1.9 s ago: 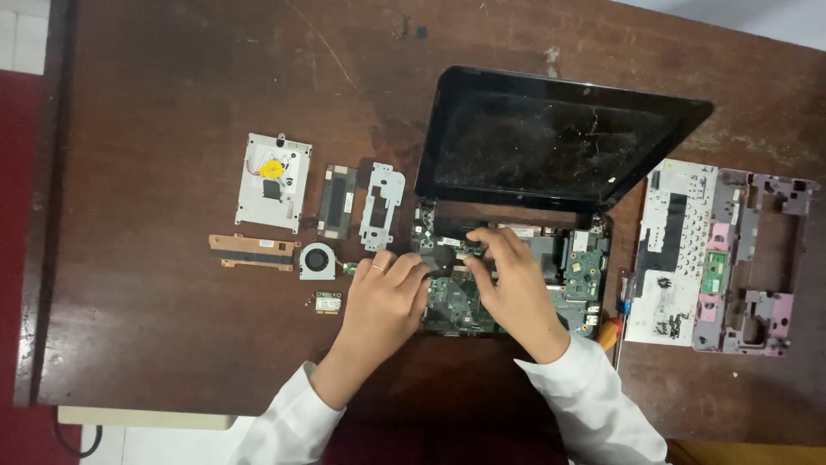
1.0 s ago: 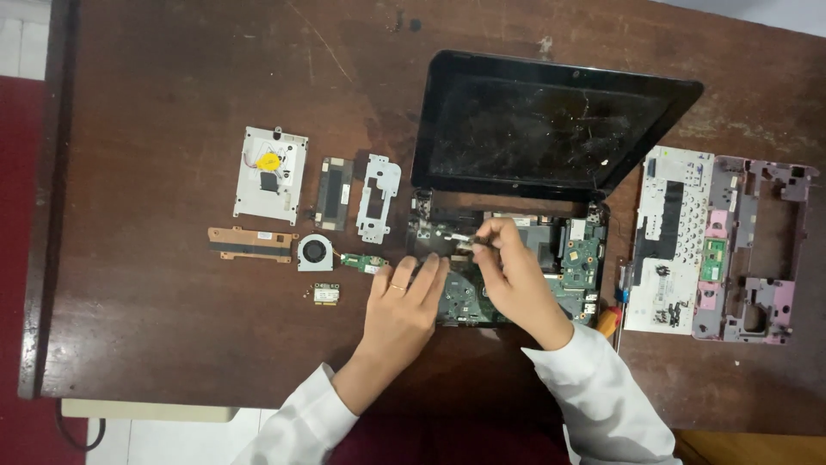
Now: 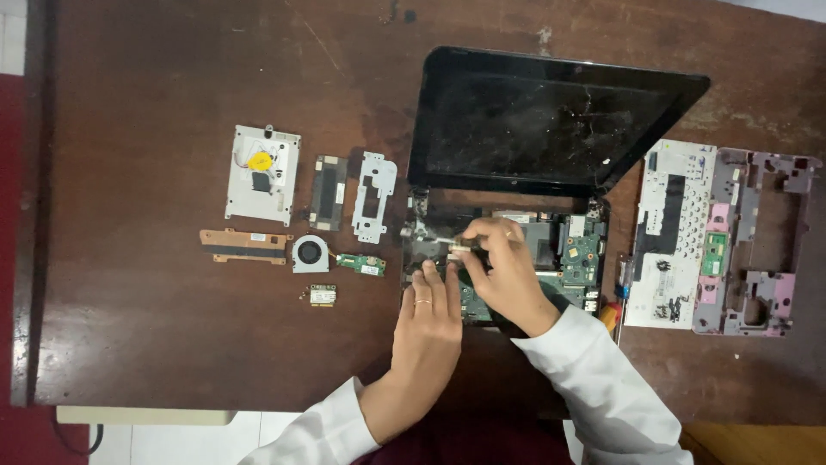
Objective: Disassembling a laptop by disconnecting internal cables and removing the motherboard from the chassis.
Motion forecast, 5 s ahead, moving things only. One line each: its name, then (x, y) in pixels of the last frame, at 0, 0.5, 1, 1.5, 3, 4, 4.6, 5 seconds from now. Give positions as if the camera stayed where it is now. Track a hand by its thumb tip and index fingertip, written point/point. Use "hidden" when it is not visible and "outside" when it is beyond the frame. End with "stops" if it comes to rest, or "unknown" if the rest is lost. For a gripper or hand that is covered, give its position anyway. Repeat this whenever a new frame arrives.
narrow green daughterboard with port: (445, 240) (444, 232) (441, 218) (483, 235) (471, 294) (412, 295) (380, 347) (405, 337)
short ribbon cable with white ends: (458, 253) (458, 249) (451, 240) (501, 256) (496, 304) (514, 264) (498, 265) (497, 266)
left hand: (443, 299)/(450, 268) (445, 295)/(450, 267) (445, 296)/(445, 266) (449, 292)/(446, 273) (488, 283)/(493, 304) (415, 311)/(416, 316) (354, 358)/(374, 346) (379, 343)/(389, 325)
right hand: (459, 252)/(469, 235) (455, 247)/(472, 231) (454, 233)/(478, 238) (504, 253)/(502, 238) (499, 293)/(501, 318) (516, 268)/(514, 247) (505, 266)/(503, 258) (504, 266)/(503, 259)

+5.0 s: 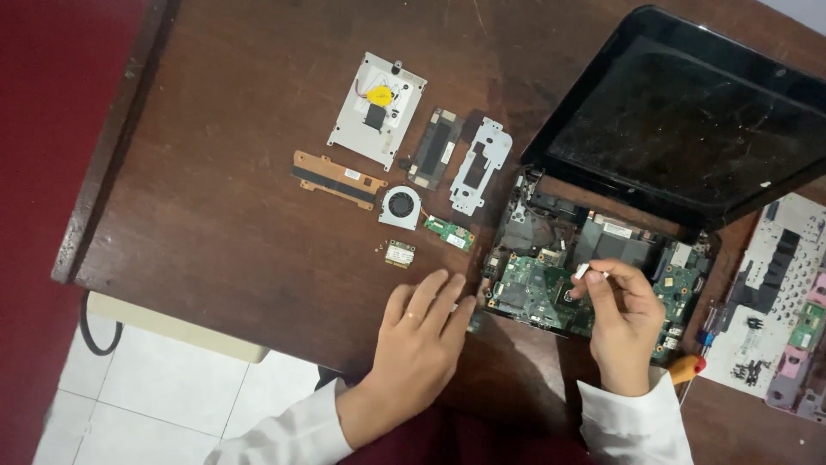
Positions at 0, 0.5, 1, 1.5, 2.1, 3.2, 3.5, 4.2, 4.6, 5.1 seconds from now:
narrow green daughterboard with port: (470, 320) (405, 307) (320, 242) (323, 228) (331, 220) stops
short ribbon cable with white ends: (587, 271) (584, 276) (588, 280) (536, 270) (450, 302) (438, 256) stops
left hand: (458, 315)/(469, 300) (430, 364)/(429, 337) (327, 264)/(334, 250) (339, 259)/(343, 235) (443, 297)/(445, 292) (452, 276)/(457, 253) (501, 307)/(509, 293) (505, 295)/(507, 296) (521, 296)/(540, 260) (515, 301)/(532, 247)
right hand: (593, 274)/(593, 267) (590, 277)/(589, 270) (596, 277)/(593, 273) (545, 282)/(534, 257) (456, 313)/(465, 263) (712, 324)/(704, 306) (635, 362)/(650, 347) (644, 362)/(650, 358) (749, 372)/(766, 363) (663, 366)/(696, 341)

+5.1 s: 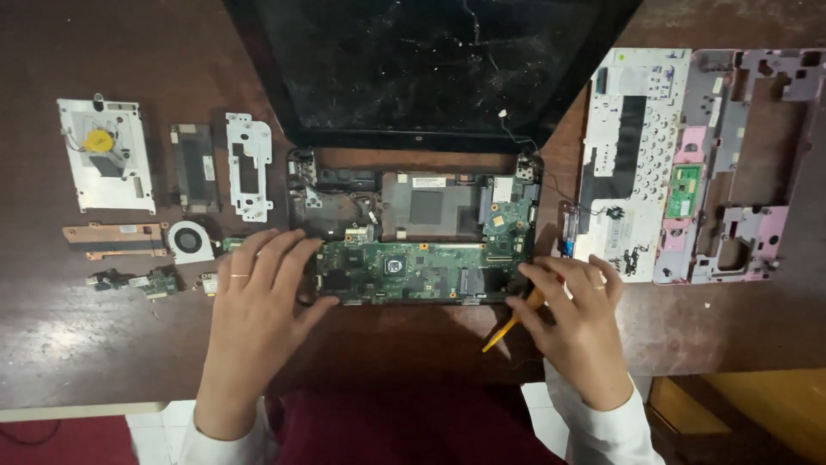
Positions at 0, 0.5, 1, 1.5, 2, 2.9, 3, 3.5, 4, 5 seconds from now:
left hand: (331, 296)/(312, 245) (325, 296)/(333, 217) (300, 278)/(329, 219) (188, 292)/(159, 253) (344, 277)/(313, 274) (331, 266)/(317, 282) (329, 266)/(319, 276) (329, 264)/(314, 285) (327, 266)/(317, 286) (325, 272)/(324, 267)
right hand: (510, 300)/(524, 270) (485, 320)/(487, 286) (475, 327)/(479, 298) (470, 322)/(480, 291) (474, 318)/(485, 294) (476, 300)/(481, 299) (475, 303)/(482, 299) (478, 303)/(486, 303) (414, 311)/(438, 265) (407, 295)/(406, 238)

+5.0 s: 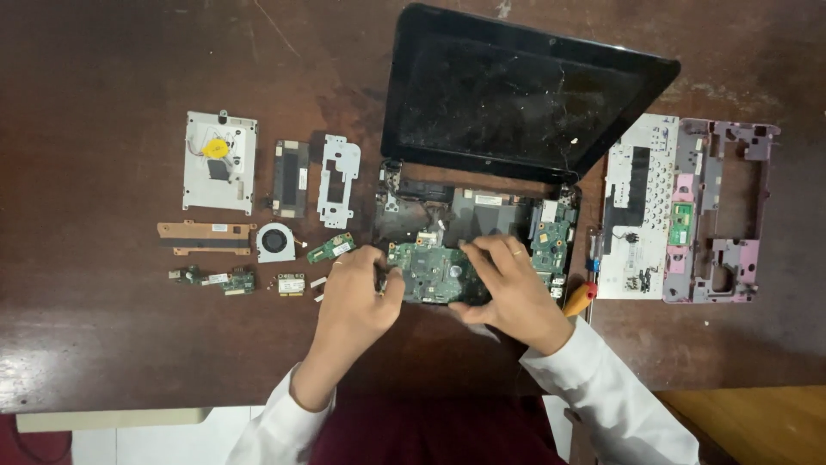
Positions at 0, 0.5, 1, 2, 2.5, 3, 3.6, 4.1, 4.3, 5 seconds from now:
large green motherboard: (474, 273) (470, 290) (490, 255) (477, 105) (489, 106) (474, 115) (475, 112) (493, 105) (502, 102) hidden
pink laptop chassis with screen: (481, 176) (481, 176) (481, 176) (481, 176) (481, 176) (481, 176) (483, 171) (484, 175) (488, 177) (498, 153)
left hand: (397, 272)/(390, 272) (423, 275)/(394, 273) (385, 266)/(387, 275) (392, 282)/(385, 277) (388, 281)/(382, 279) (392, 281)/(383, 282) (404, 274)/(375, 276) (391, 275)/(364, 271) (390, 278)/(366, 274) (357, 207)/(329, 208)
right hand: (457, 302)/(463, 248) (463, 325)/(456, 267) (495, 291)/(476, 245) (502, 125)/(497, 71) (508, 122)/(509, 74) (543, 126)/(550, 91) (554, 122)/(699, 40) (569, 125)/(670, 48) (585, 125)/(673, 65) (766, 103)/outside

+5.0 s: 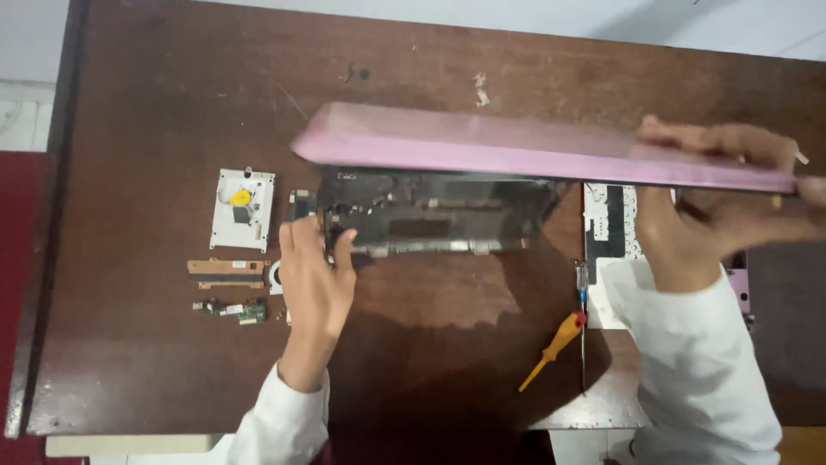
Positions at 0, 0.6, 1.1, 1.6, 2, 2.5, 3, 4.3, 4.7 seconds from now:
large green motherboard: hidden hidden (479, 153) (473, 185) (467, 180) (466, 181) (460, 181) stops
pink laptop chassis with screen: (465, 181) (471, 174) (462, 207) (459, 232) (461, 224) stops
left hand: (347, 229)/(324, 232) (333, 230)/(334, 220) (343, 301)/(337, 298) (365, 328)/(357, 318) (372, 325)/(360, 330) (370, 322)/(359, 324) (372, 320)/(361, 319) (387, 280)/(382, 280) (378, 269)/(374, 265)
right hand: (651, 123)/(781, 180) (654, 127)/(758, 185) (570, 183)/(655, 139) (552, 200)/(620, 167) (551, 188)/(618, 158) (548, 186)/(583, 159) (568, 183)/(577, 166) (495, 342)/(500, 319) (497, 343)/(500, 318)

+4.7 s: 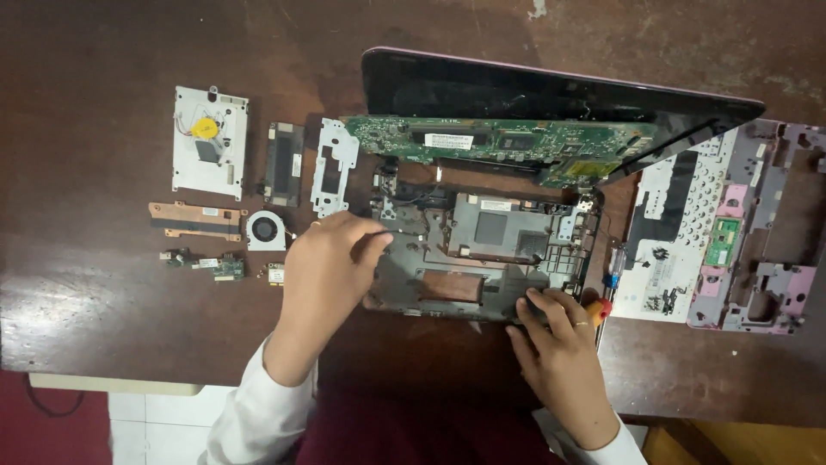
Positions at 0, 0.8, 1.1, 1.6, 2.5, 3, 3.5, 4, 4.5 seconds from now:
thin black antenna wires: (403, 234) (318, 215) (306, 214) (250, 220) (344, 230) (396, 252) stops
left hand: (384, 237)/(379, 230) (291, 218)/(299, 231) (261, 222)/(275, 230) (199, 228)/(213, 219) (328, 231)/(329, 233) (384, 274)/(373, 259) (375, 300)/(371, 295) (377, 348)/(370, 328) (338, 246)/(343, 246)
right hand: (512, 328)/(520, 302) (512, 328)/(521, 301) (512, 328)/(521, 302) (513, 329)/(522, 302) (517, 327)/(524, 300) (518, 325)/(524, 301) (522, 327)/(526, 303) (527, 333)/(532, 312) (529, 332)/(533, 312)

